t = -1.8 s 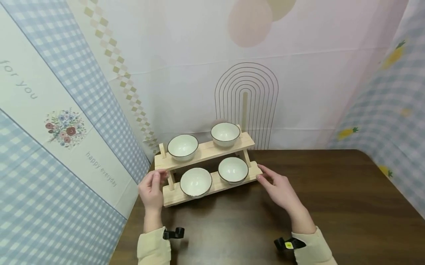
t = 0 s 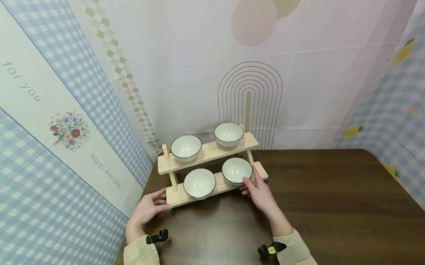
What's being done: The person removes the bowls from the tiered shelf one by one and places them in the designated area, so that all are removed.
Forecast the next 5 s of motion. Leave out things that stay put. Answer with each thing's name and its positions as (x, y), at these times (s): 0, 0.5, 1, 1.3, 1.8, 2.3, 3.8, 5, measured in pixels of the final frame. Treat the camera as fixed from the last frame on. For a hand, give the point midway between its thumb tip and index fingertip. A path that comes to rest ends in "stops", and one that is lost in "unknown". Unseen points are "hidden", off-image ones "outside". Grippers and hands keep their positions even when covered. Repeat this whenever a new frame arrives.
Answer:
white bowl with dark rim: (237, 172) (238, 170) (240, 174) (250, 180) (267, 193) (270, 194) stops
right hand: (249, 170) (250, 169) (253, 172) (263, 176) (278, 185) (281, 187) stops

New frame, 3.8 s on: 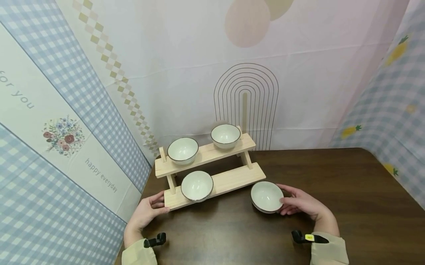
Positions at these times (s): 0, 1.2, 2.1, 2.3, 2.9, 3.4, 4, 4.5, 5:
right hand: (279, 191) (280, 191) (281, 188) (281, 185) (260, 183) (240, 179) (221, 176) (215, 176) (212, 177)

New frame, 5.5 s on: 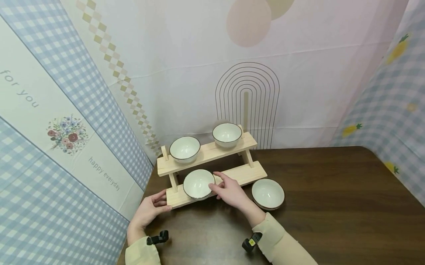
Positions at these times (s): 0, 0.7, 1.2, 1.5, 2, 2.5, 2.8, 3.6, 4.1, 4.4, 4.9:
white bowl with worn dark rim: (199, 184) (199, 184) (199, 184) (200, 184) (199, 184) (200, 184) (200, 185) (202, 185) (203, 187) (204, 188) (208, 189)
right hand: (212, 178) (212, 179) (212, 179) (212, 179) (212, 180) (212, 180) (212, 180) (216, 182) (217, 183) (218, 185) (222, 186)

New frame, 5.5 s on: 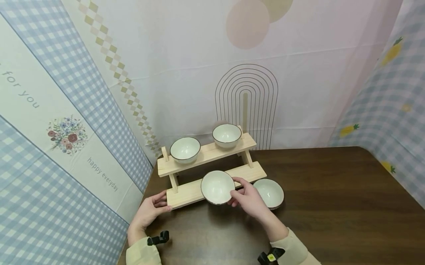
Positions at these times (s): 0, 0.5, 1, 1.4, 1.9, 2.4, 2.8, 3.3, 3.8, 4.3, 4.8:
white bowl with worn dark rim: (218, 188) (236, 181) (259, 174) (272, 177) (288, 179) (297, 180) (301, 184) (302, 189) (301, 194) stops
right hand: (232, 184) (250, 179) (273, 175) (287, 177) (304, 179) (313, 179) (317, 183) (317, 186) (317, 190) stops

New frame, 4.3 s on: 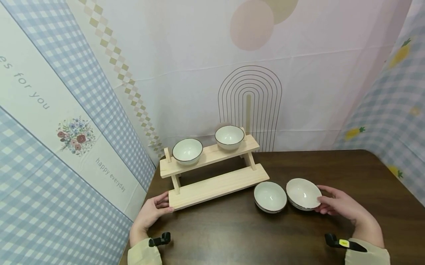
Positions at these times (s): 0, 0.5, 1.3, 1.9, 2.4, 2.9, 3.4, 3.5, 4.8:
left hand: (173, 199) (174, 199) (174, 199) (173, 199) (170, 188) (161, 174) (158, 163) (159, 162) (166, 163)
right hand: (319, 191) (318, 191) (321, 189) (322, 185) (320, 165) (280, 157) (254, 150) (252, 147) (243, 132)

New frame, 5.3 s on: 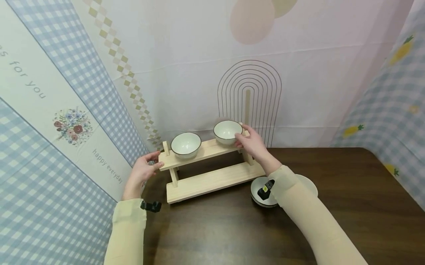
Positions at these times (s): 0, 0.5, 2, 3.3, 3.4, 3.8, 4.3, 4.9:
white bowl with dark rim: (228, 132) (228, 132) (229, 130) (232, 132) (232, 132) (233, 132) (238, 133) (242, 135)
right hand: (241, 129) (241, 129) (242, 127) (245, 132) (245, 133) (247, 132) (250, 134) (255, 136)

